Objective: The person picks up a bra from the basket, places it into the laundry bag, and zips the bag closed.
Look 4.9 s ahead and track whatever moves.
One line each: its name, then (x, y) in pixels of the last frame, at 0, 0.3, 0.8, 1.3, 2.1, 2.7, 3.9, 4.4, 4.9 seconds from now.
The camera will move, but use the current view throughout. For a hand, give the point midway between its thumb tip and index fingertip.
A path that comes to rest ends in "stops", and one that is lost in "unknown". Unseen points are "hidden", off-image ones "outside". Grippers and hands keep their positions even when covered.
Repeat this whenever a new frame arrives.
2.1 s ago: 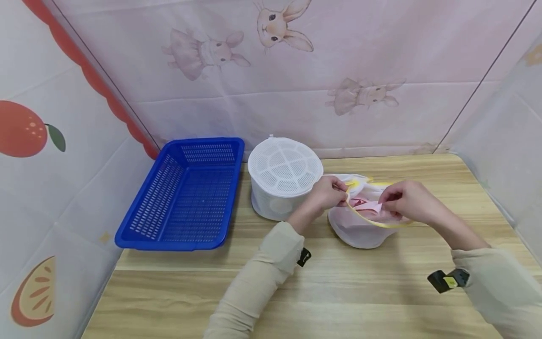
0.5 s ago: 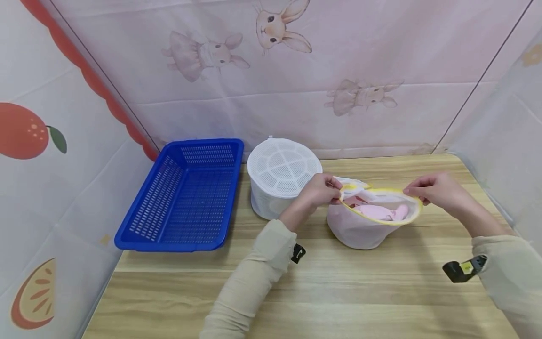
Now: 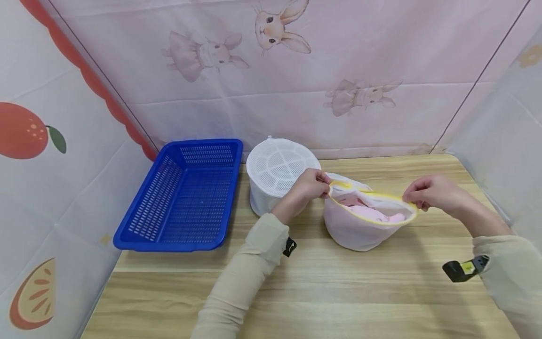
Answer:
mesh laundry bag with yellow zipper: (366, 218) (366, 217) (366, 217) (350, 215) (349, 214) (349, 214) (354, 207) stops
left hand: (326, 189) (329, 193) (331, 202) (316, 181) stops
right hand: (399, 199) (391, 200) (391, 198) (386, 213) (380, 210) (376, 210) (404, 174) (411, 166) (414, 160)

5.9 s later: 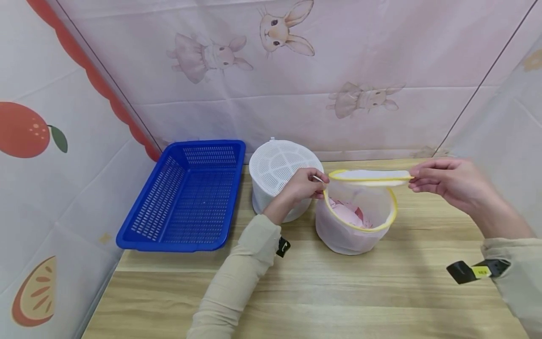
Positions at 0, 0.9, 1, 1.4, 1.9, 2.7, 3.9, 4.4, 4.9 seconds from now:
mesh laundry bag with yellow zipper: (357, 211) (357, 209) (357, 209) (355, 210) (356, 210) (355, 211) (357, 213) (360, 223) (364, 233)
left hand: (323, 185) (322, 184) (322, 184) (324, 182) (324, 187) (324, 192) (324, 194) (332, 184) (339, 195)
right hand: (408, 172) (394, 199) (393, 201) (391, 204) (391, 204) (384, 197) (381, 200) (378, 203) (379, 208)

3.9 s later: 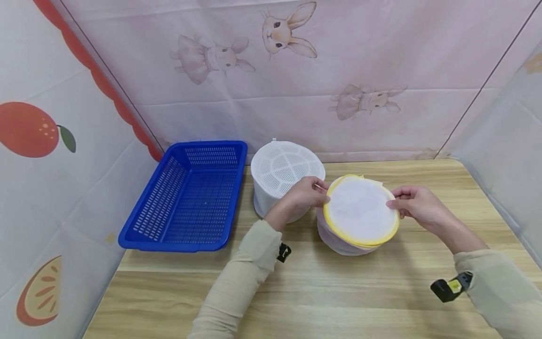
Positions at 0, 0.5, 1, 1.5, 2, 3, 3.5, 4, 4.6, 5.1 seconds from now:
mesh laundry bag with yellow zipper: (358, 214) (361, 224) (366, 234) (366, 240) (364, 236) (366, 225) (357, 228) (363, 232) (359, 239) (358, 239)
left hand: (325, 195) (334, 185) (340, 196) (340, 203) (333, 197) (321, 192) (325, 187) (333, 189) (341, 193) (340, 196)
right hand: (382, 201) (380, 204) (380, 209) (377, 212) (379, 210) (390, 206) (385, 216) (371, 199) (359, 206) (362, 206)

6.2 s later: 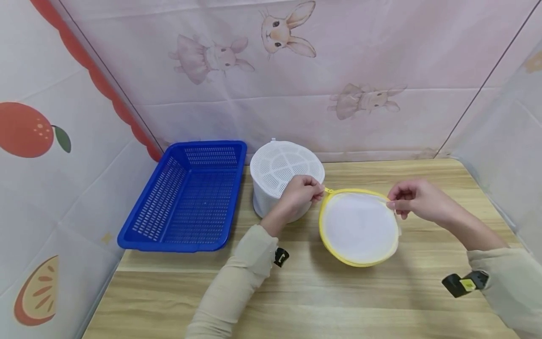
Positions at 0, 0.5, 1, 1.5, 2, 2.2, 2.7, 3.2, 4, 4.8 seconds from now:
mesh laundry bag with yellow zipper: (359, 227) (351, 228) (352, 233) (354, 238) (356, 234) (360, 229) (361, 224) (354, 224) (359, 229) (362, 231)
left hand: (320, 190) (321, 187) (333, 189) (340, 193) (335, 192) (327, 190) (317, 189) (317, 188) (335, 191) (338, 193)
right hand: (383, 205) (375, 208) (360, 202) (353, 203) (359, 197) (370, 194) (382, 194) (376, 200) (354, 197) (351, 198)

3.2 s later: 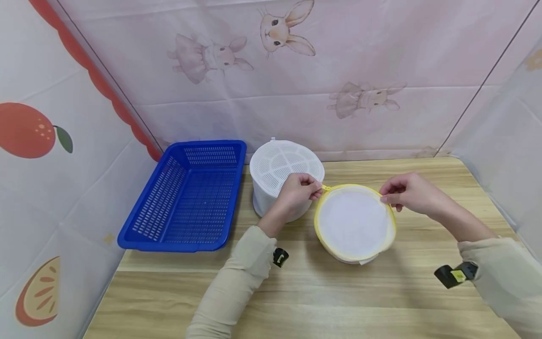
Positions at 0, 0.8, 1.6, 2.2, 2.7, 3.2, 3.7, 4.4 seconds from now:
mesh laundry bag with yellow zipper: (354, 223) (358, 228) (362, 230) (363, 228) (364, 224) (363, 215) (359, 219) (358, 222)
left hand: (317, 187) (335, 190) (338, 192) (338, 192) (325, 189) (313, 188) (313, 186) (321, 184)
right hand: (376, 199) (354, 196) (350, 197) (354, 195) (367, 189) (384, 185) (385, 198) (368, 193)

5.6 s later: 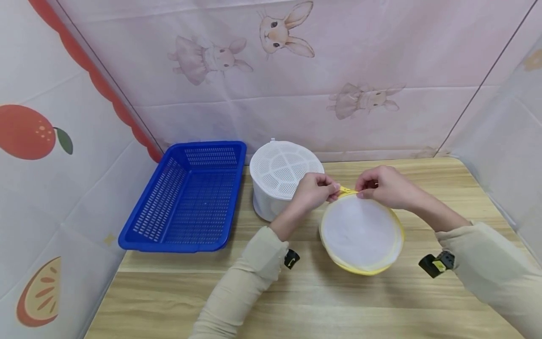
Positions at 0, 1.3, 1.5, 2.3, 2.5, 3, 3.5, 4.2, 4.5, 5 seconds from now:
mesh laundry bag with yellow zipper: (362, 232) (365, 228) (366, 226) (359, 232) (359, 235) (359, 233) (358, 231) (359, 227) (356, 225) (354, 208)
left hand: (335, 189) (329, 189) (327, 188) (333, 189) (336, 189) (335, 190) (333, 189) (324, 190) (324, 188) (315, 187)
right hand: (353, 194) (366, 190) (371, 188) (357, 198) (352, 197) (354, 196) (355, 193) (366, 191) (366, 189) (376, 179)

